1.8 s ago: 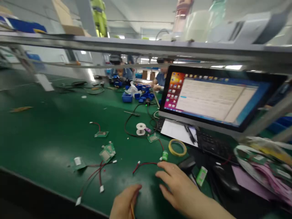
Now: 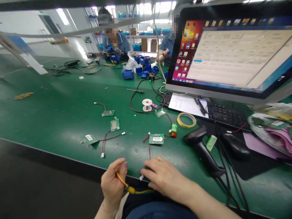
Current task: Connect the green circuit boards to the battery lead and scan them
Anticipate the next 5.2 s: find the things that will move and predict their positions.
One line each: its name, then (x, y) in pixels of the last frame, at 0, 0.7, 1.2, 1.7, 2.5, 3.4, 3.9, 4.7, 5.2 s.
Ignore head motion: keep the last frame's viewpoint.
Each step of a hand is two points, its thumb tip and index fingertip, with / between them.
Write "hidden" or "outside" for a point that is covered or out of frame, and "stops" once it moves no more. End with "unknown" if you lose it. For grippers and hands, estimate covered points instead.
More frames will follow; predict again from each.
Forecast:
green circuit board with red lead: (156, 139) (154, 143) (147, 153) (134, 135) (136, 138) (136, 138) (137, 138) (139, 134) (139, 134)
yellow and orange test cable: (125, 184) (144, 193) (152, 203) (148, 179) (149, 174) (154, 178) (154, 179) (151, 174) (147, 166)
left hand: (125, 166)/(124, 161) (155, 182)/(153, 183) (163, 193)/(160, 191) (154, 164)/(150, 167) (159, 158)/(156, 157) (160, 161)/(162, 159) (160, 163)/(163, 163) (148, 153)/(152, 145) (141, 160)/(145, 156)
right hand: (149, 178)/(145, 173) (146, 185)/(145, 185) (152, 159)/(148, 148) (139, 132)/(136, 124) (173, 146)/(173, 144) (164, 157)/(166, 162) (161, 162)/(165, 163) (149, 184)/(151, 185) (148, 172)/(150, 180)

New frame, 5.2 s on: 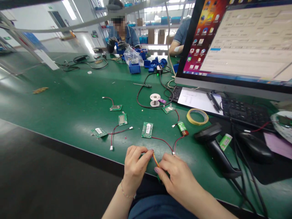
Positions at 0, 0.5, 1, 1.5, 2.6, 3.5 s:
green circuit board with red lead: (147, 130) (147, 130) (160, 142) (162, 144) stops
yellow and orange test cable: (156, 162) (151, 165) (159, 170) (158, 171) (158, 170) (157, 172)
left hand: (149, 155)/(154, 152) (144, 156)/(151, 152) (157, 161)/(163, 157) (157, 162)/(162, 159) (157, 160)/(163, 158) (155, 160)/(161, 156)
right hand: (157, 168)/(158, 176) (151, 140)/(148, 117) (166, 153)/(158, 132) (168, 154)/(158, 135) stops

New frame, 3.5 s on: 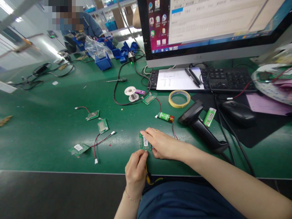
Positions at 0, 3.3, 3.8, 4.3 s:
yellow and orange test cable: (147, 171) hidden hidden (147, 164)
black computer mouse: (237, 113) (240, 109) (238, 110) (243, 112)
right hand: (155, 148)/(141, 133) (231, 115)/(232, 105) (231, 114)/(232, 105) (205, 128)/(209, 116)

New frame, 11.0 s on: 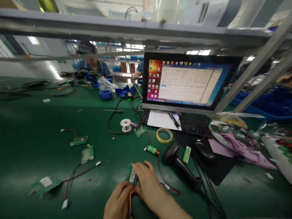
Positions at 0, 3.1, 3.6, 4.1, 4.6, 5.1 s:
green circuit board with red lead: (132, 175) (195, 142) (257, 121) hidden hidden hidden
green circuit board with red lead: (88, 155) (88, 155) (88, 155) (88, 155) (80, 158) (100, 148)
yellow and orange test cable: (130, 204) hidden hidden (126, 202) (125, 208) outside
right hand: (133, 187)/(130, 167) (217, 148)/(203, 155) (259, 121)/(257, 123) (213, 122)/(211, 121) (88, 161)/(84, 152) (99, 156)/(100, 146)

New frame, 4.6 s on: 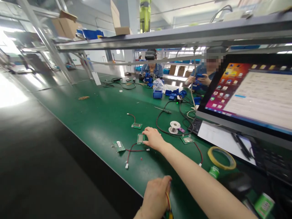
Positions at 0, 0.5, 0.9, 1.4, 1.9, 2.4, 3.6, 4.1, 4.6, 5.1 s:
green circuit board with red lead: (141, 139) (156, 139) (177, 159) (185, 165) (189, 168) (186, 165) (185, 164) (186, 166) (185, 166) (183, 165)
green battery with lead: (214, 173) (214, 173) (214, 173) (213, 180) (217, 176) (217, 176) (216, 174) (217, 174) (215, 172) (215, 172)
yellow and orange test cable: (169, 204) (166, 209) outside outside outside outside outside outside outside outside
left hand: (167, 184)/(172, 181) (165, 186)/(170, 182) (185, 205)/(184, 188) (187, 210)/(195, 206) (180, 211)/outside outside (206, 215)/(207, 218) (206, 218)/outside outside (198, 218)/outside
right hand: (144, 144)/(142, 135) (153, 145)/(154, 136) (176, 167)/(179, 158) (216, 186)/(210, 179) outside outside outside outside outside outside

